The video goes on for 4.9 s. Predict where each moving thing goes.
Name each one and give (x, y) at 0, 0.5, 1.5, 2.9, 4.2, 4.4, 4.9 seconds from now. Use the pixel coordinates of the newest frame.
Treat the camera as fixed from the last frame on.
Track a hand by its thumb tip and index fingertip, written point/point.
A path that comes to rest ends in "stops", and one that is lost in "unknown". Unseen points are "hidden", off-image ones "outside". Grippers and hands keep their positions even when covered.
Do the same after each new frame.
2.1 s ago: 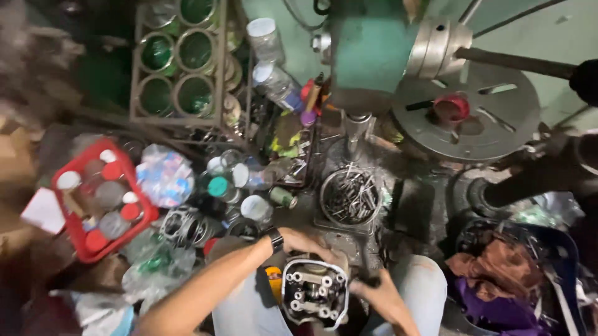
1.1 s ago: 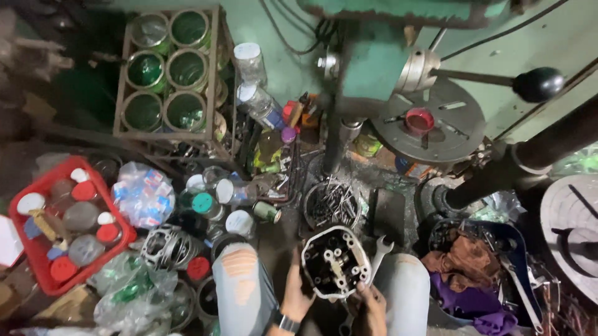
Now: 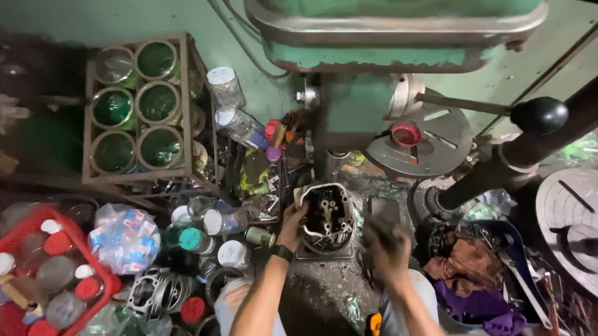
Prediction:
metal engine cylinder head: (323, 214) (325, 207) (328, 206) (333, 207) (344, 204) (345, 195) (340, 210)
steel combination wrench: (376, 233) (337, 180) (333, 182) (349, 184) (296, 161) (320, 202) (392, 194)
left hand: (304, 206)/(302, 202) (305, 200)/(306, 190) (308, 200)/(309, 193) (309, 201)/(309, 194) (325, 202)/(322, 192) (325, 204)/(322, 198) (317, 208)/(318, 202)
right hand: (371, 233)/(370, 222) (326, 182)/(334, 171) (326, 182)/(339, 177) (347, 190)/(346, 170) (298, 153)/(294, 148) (349, 217)/(330, 205) (413, 190)/(404, 190)

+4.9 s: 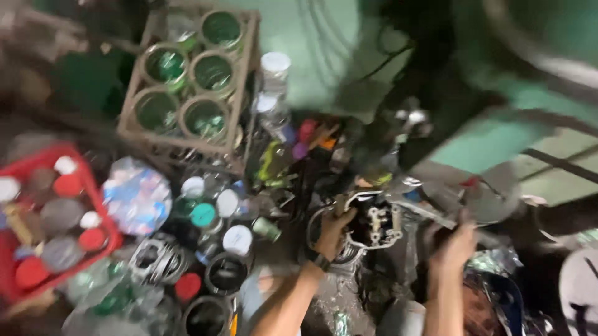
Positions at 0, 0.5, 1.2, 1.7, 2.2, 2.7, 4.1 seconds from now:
metal engine cylinder head: (373, 220) (385, 214) (381, 225) (380, 225) (384, 221) (379, 234) (373, 231)
steel combination wrench: (441, 219) (440, 241) (439, 276) (448, 255) (444, 187) (459, 220) (425, 206)
left hand: (351, 212)/(350, 206) (364, 208)/(363, 199) (366, 217)/(362, 210) (362, 216)/(360, 209) (364, 216)/(359, 218) (360, 220)/(360, 213) (354, 225)/(345, 213)

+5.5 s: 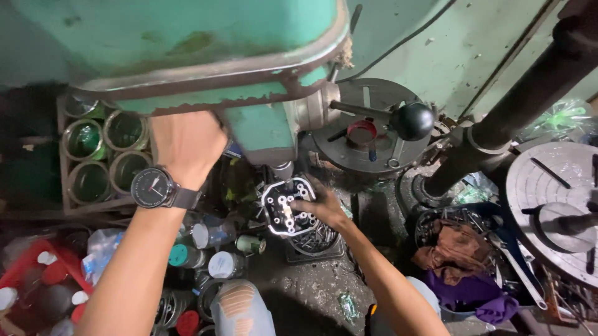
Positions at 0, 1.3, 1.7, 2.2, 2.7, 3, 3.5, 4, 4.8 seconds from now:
metal engine cylinder head: (289, 207) (277, 208) (276, 206) (275, 206) (294, 204) (294, 207) (293, 211) (294, 212) (288, 214)
left hand: (225, 110)/(215, 107) (352, 156)/(357, 137) (357, 150)/(353, 145) (355, 149)/(354, 140) (217, 212)/(255, 196) (253, 194)/(270, 190) (262, 196)/(282, 188) (261, 196)/(280, 189) (260, 198)/(284, 193)
right hand: (292, 207)/(306, 174) (295, 209)/(298, 197) (295, 210)/(296, 203) (293, 209)/(294, 205) (299, 205)/(305, 184) (297, 203)/(306, 181) (295, 208)/(302, 187) (295, 208)/(303, 188) (287, 210)/(293, 188)

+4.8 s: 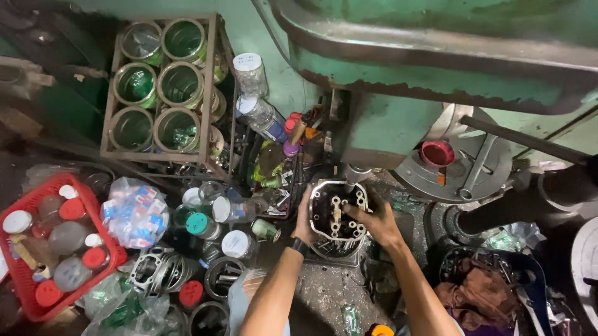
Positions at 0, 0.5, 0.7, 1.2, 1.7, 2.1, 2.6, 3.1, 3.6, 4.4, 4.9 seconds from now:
metal engine cylinder head: (338, 211) (339, 209) (341, 208) (352, 207) (356, 203) (336, 209) (322, 201) (314, 200) (316, 200) (312, 197) (309, 197)
left hand: (309, 186)/(333, 187) (309, 185)/(331, 184) (310, 185)/(333, 184) (328, 198)/(334, 184) (322, 181)/(339, 176) (297, 185)/(308, 184) (439, 194)/(435, 170) (408, 159)/(411, 149) (409, 166)/(418, 158) (419, 164)/(417, 159) (405, 161)/(414, 156)
right hand: (347, 208)/(353, 185) (347, 206)/(352, 185) (349, 207)/(353, 188) (358, 204)/(361, 181) (363, 199)/(368, 181) (348, 205)/(355, 184) (341, 211)/(346, 192) (340, 208)/(336, 200) (335, 207)/(337, 203) (333, 208)/(334, 199) (328, 205)/(329, 197)

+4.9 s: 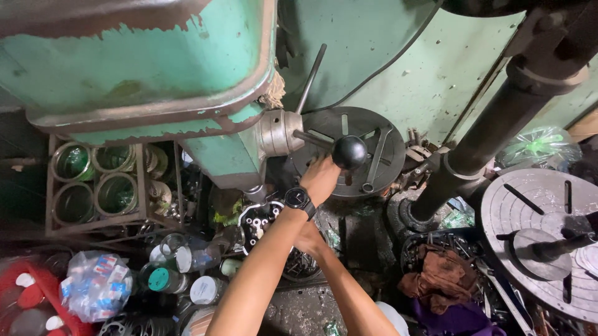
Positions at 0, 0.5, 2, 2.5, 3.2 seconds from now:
metal engine cylinder head: (262, 226) (262, 227) (272, 224) (270, 227) (282, 232)
left hand: (330, 173)/(338, 168) (331, 175)/(335, 169) (342, 170)/(342, 167) (340, 178)/(341, 168) (236, 265)/(246, 256)
right hand: (281, 229)/(282, 222) (287, 226)/(287, 217) (298, 236)/(298, 227) (291, 234)/(292, 224) (287, 231)/(295, 207)

